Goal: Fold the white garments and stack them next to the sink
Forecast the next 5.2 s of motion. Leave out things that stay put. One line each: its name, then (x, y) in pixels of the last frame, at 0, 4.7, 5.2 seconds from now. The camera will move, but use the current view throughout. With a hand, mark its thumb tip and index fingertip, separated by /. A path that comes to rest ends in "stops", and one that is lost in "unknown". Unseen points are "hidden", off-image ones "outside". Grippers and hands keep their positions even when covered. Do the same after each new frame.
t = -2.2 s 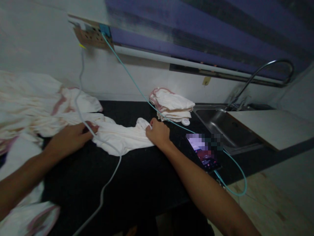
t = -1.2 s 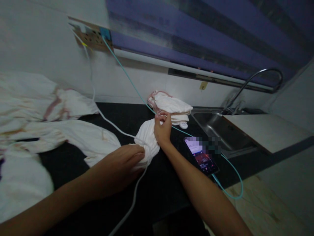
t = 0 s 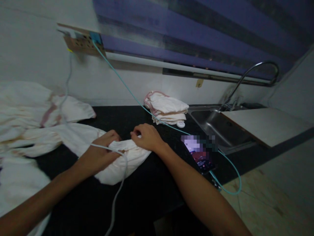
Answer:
white long pants: (115, 164) (107, 160) (103, 158)
left hand: (124, 148)/(119, 148) (153, 185)/(160, 182) (156, 182)/(159, 183)
right hand: (131, 134)/(134, 137) (144, 132)/(147, 126) (143, 132)/(146, 128)

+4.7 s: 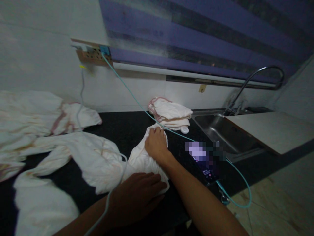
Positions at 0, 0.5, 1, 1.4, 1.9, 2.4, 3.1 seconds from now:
white long pants: (113, 167) (109, 166) (108, 167) (105, 164) (110, 166) (106, 178) (100, 190)
left hand: (158, 195)/(165, 192) (162, 192)/(165, 192) (163, 193)/(160, 197) (139, 192)/(144, 177) outside/(35, 214) outside unknown
right hand: (148, 139)/(151, 132) (147, 139)/(150, 134) (149, 138)/(152, 132) (149, 143)/(151, 136) (149, 161)/(156, 147) (154, 177)/(162, 158) (173, 184)/(173, 166)

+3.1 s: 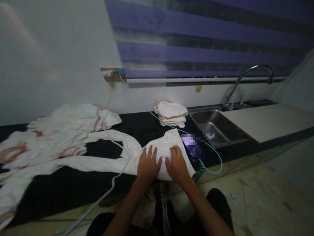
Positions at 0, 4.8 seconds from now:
white long pants: (129, 159) (96, 163)
right hand: (168, 159)/(169, 149) (165, 144)/(166, 138)

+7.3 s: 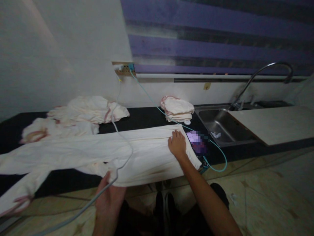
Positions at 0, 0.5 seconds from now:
left hand: (113, 173)/(115, 161) (95, 172)/(98, 162)

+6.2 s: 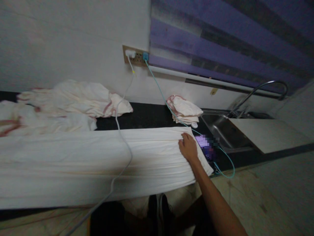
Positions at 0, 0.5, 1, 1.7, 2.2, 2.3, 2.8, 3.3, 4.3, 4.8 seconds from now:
white long pants: (103, 164) (93, 168) (103, 165) (115, 164) (111, 165) (111, 165) (118, 161) (122, 168) (123, 175) (126, 175)
right hand: (181, 141)/(181, 135) (181, 141)/(181, 135) (181, 140)/(182, 134) (183, 138)/(184, 134) (185, 128)/(185, 124) (185, 126)/(186, 126) (193, 127)/(191, 126) (205, 147)/(200, 148) (214, 178)/(209, 175) (200, 152)/(196, 146)

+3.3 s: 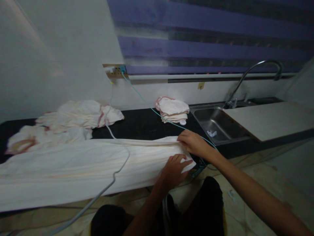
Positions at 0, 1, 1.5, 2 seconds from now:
white long pants: (98, 169) (100, 175) stops
right hand: (183, 143)/(177, 144) (194, 172)/(189, 169) (173, 148)/(169, 142) (173, 148)/(170, 143)

